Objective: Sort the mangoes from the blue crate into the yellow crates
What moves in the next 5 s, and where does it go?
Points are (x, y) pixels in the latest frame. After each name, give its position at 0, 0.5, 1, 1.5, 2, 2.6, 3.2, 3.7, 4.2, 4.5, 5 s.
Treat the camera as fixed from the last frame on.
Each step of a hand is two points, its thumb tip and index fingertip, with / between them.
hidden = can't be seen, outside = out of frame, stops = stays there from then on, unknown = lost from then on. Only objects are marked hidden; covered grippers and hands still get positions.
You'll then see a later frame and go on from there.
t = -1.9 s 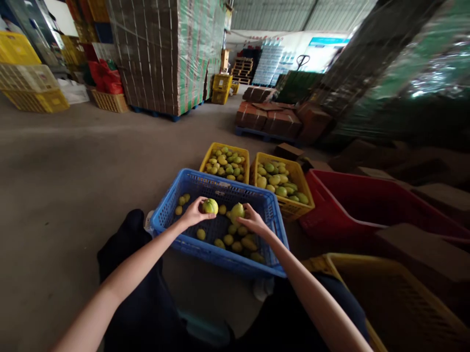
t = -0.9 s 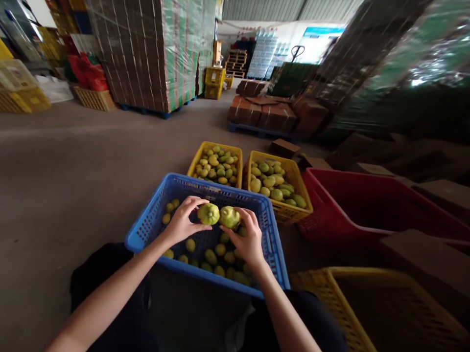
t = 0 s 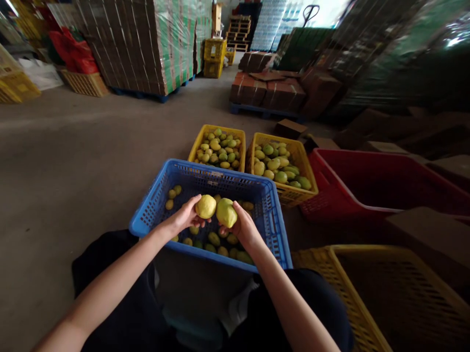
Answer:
round yellow-green mango: (206, 206) (206, 198) (207, 199) (206, 196) (202, 204) (191, 214) (192, 210) (194, 208) (198, 209) (197, 212) (192, 229)
pointed yellow-green mango: (226, 212) (228, 204) (229, 201) (225, 201) (222, 205) (210, 220) (212, 222) (221, 214) (224, 212) (224, 222) (234, 215)
left hand: (202, 195)/(213, 213) (212, 211)/(205, 189) (204, 205)/(204, 190) (198, 197)/(200, 192) (196, 191)/(204, 197) (188, 199)/(198, 202) (187, 196)/(193, 197) (190, 199)/(201, 199) (195, 196)/(204, 203) (196, 193)/(207, 202) (198, 215)/(200, 231)
right hand: (232, 202)/(224, 208) (221, 212)/(235, 198) (232, 210)/(232, 196) (235, 205)/(230, 201) (230, 201)/(224, 198) (200, 231)/(203, 209) (201, 231)/(206, 211) (225, 205)/(214, 207) (228, 203)/(221, 204) (229, 207)/(217, 208) (242, 203)/(233, 203)

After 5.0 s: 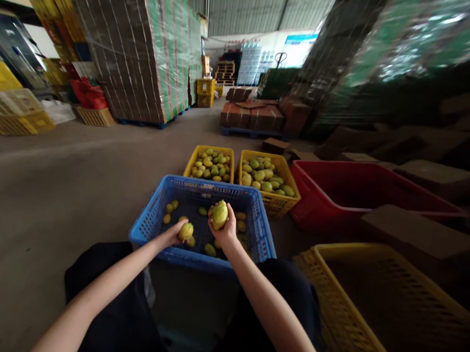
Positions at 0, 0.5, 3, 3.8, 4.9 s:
left hand: (191, 219)/(193, 233) (197, 153)/(201, 158) (178, 244)/(179, 251) (184, 255)/(180, 249) (176, 261)/(179, 252)

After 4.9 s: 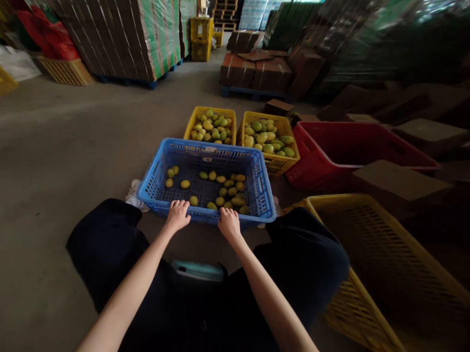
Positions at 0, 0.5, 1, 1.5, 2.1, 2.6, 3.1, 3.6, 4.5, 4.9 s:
blue plastic crate: (209, 182) (208, 199) (215, 201) stops
large bumpy yellow-green mango: hidden (171, 222) (171, 222) (175, 217) (255, 195) (247, 199) (252, 202) (236, 201) (228, 190) (225, 191)
small green mango: hidden (171, 202) (171, 202) (171, 202) (171, 202) (171, 202) (177, 201) (201, 185) (210, 185) (205, 190)
left hand: (187, 215)/(189, 209) (189, 231)/(187, 231) (190, 223)/(188, 230) (192, 224)/(192, 229) (196, 224)/(192, 232) (210, 226)/(207, 228) (180, 205)/(178, 198) (204, 194)/(204, 183) (204, 171)/(215, 188) (204, 176)/(209, 181)
right hand: (223, 219)/(220, 215) (221, 244)/(219, 239) (182, 217)/(180, 212) (173, 221)/(175, 218) (259, 184)/(245, 185) (248, 189)/(244, 191) (250, 193)/(247, 197) (233, 199)/(234, 197) (226, 179)/(221, 191) (221, 189)/(221, 185)

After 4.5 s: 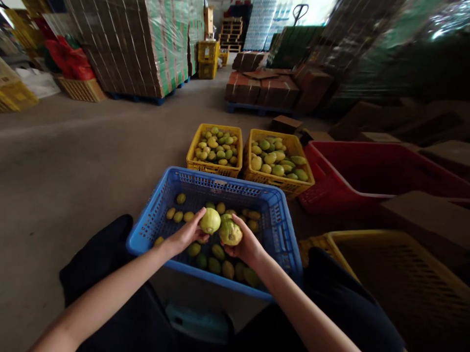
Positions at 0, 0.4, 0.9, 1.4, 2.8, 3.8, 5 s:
large bumpy yellow-green mango: (231, 231) (227, 234) (235, 219) (235, 225) (238, 213) stops
small green mango: (210, 221) (204, 227) (208, 212) (208, 221) (214, 206) (211, 202) (213, 206)
left hand: (204, 206)/(216, 226) (203, 214)/(209, 216) (208, 212)/(212, 209) (219, 235)/(216, 211) (208, 211)/(208, 203) (203, 204)/(205, 201) (208, 207)/(208, 205)
right hand: (228, 215)/(222, 231) (223, 232)/(223, 224) (234, 223)/(236, 215) (225, 234)/(233, 211) (248, 216)/(238, 213) (247, 216)/(235, 210) (246, 221)/(237, 210)

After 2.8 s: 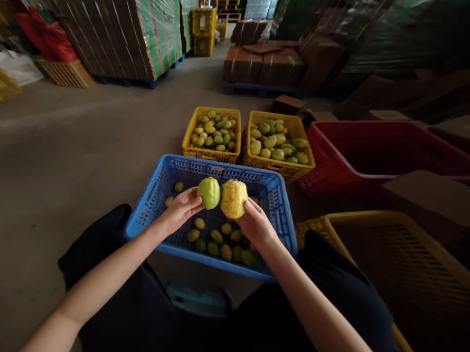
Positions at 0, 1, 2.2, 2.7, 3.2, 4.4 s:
large bumpy yellow-green mango: (234, 198) (230, 198) (233, 200) (227, 201) (227, 213) (237, 214)
small green mango: (209, 193) (206, 188) (208, 193) (204, 191) (204, 204) (187, 224)
left hand: (202, 198)/(203, 189) (197, 191)/(199, 188) (201, 194)/(203, 192) (195, 188)/(200, 187) (215, 219)/(209, 196) (194, 211)/(192, 225)
right hand: (244, 201)/(234, 198) (242, 201)/(231, 195) (241, 206)/(233, 196) (240, 205)/(232, 196) (213, 228)/(221, 205) (236, 199)/(226, 211)

